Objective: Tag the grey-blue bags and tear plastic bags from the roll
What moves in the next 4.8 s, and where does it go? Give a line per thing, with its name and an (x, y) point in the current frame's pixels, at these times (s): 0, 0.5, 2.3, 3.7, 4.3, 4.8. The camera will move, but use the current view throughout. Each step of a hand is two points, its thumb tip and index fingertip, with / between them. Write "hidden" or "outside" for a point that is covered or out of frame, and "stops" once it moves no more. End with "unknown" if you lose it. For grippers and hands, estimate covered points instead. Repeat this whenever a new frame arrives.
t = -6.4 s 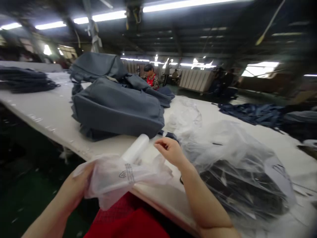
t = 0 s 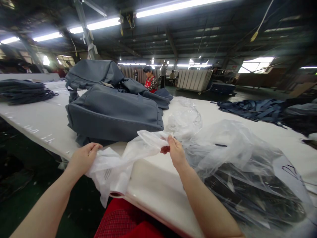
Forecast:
white roll of plastic bags: (120, 181) (132, 184) (163, 186) (165, 158) stops
bunch of thin translucent plastic bags: (107, 171) (109, 202) outside (85, 196) (79, 198) (71, 200)
left hand: (99, 145)/(101, 148) (120, 173)/(118, 173) (28, 188)/(25, 187) (91, 176)/(94, 173) unknown
right hand: (169, 134)/(162, 142) (194, 128)/(195, 132) (136, 148)/(136, 148) (106, 165)/(108, 162) (93, 158)/(102, 164) (73, 176)/(80, 178)

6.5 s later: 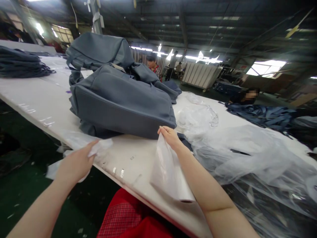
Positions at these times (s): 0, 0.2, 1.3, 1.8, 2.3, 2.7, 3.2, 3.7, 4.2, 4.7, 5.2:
white roll of plastic bags: (182, 182) (180, 181) (174, 151) (177, 153) (181, 156) (187, 173) (192, 159) (192, 159) (192, 159) (192, 159) (187, 167)
bunch of thin translucent plastic bags: (84, 155) (110, 138) (197, 123) hidden hidden hidden hidden hidden hidden hidden hidden
clear bag stuffed with white plastic: (196, 115) (196, 115) (196, 115) (196, 115) (196, 115) (196, 115) (198, 115) (203, 117) (195, 125) (193, 122) (194, 121)
bunch of thin translucent plastic bags: hidden hidden hidden hidden hidden (171, 146) (171, 146) (171, 146) (171, 146) (171, 146) (164, 169)
left hand: (99, 152)/(103, 141) (122, 141)/(125, 144) (209, 122)/(205, 122) unknown

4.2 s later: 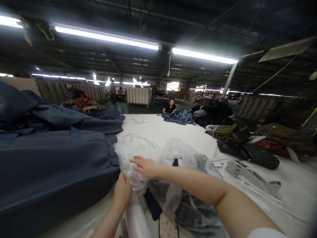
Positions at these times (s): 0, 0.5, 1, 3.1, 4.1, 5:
white roll of plastic bags: (139, 218) (139, 218) (131, 237) outside stops
clear bag stuffed with white plastic: (136, 157) (133, 155) (135, 151) stops
bunch of thin translucent plastic bags: (97, 229) (97, 229) outside outside outside outside
left hand: (126, 174)/(128, 170) (114, 198)/(113, 190) outside outside outside outside
right hand: (133, 170)/(129, 162) (132, 166)/(132, 163) outside/(125, 220) outside outside (136, 229)/(139, 211)

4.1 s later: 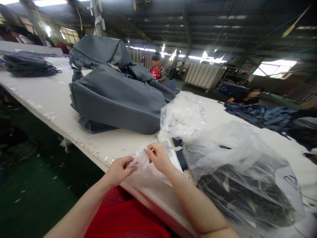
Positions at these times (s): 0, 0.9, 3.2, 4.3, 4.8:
white roll of plastic bags: (171, 153) (171, 153) (171, 153) hidden (187, 158)
bunch of thin translucent plastic bags: (143, 167) (120, 159) hidden hidden hidden
left hand: (137, 166)/(133, 169) (104, 154)/(94, 141) unknown
right hand: (146, 149)/(147, 154) (180, 145)/(190, 132) unknown

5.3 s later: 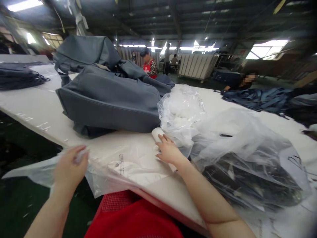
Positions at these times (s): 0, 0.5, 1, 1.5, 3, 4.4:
white roll of plastic bags: (163, 147) (165, 148) (158, 148) (159, 147) (154, 157) (150, 147)
bunch of thin translucent plastic bags: hidden (103, 164) (85, 169) (52, 172) (111, 162) (93, 186)
right hand: (158, 156)/(156, 144) (163, 151)/(159, 137) (157, 153)/(155, 138) (158, 154)/(157, 137) (166, 149)/(167, 148) (151, 155)/(146, 143)

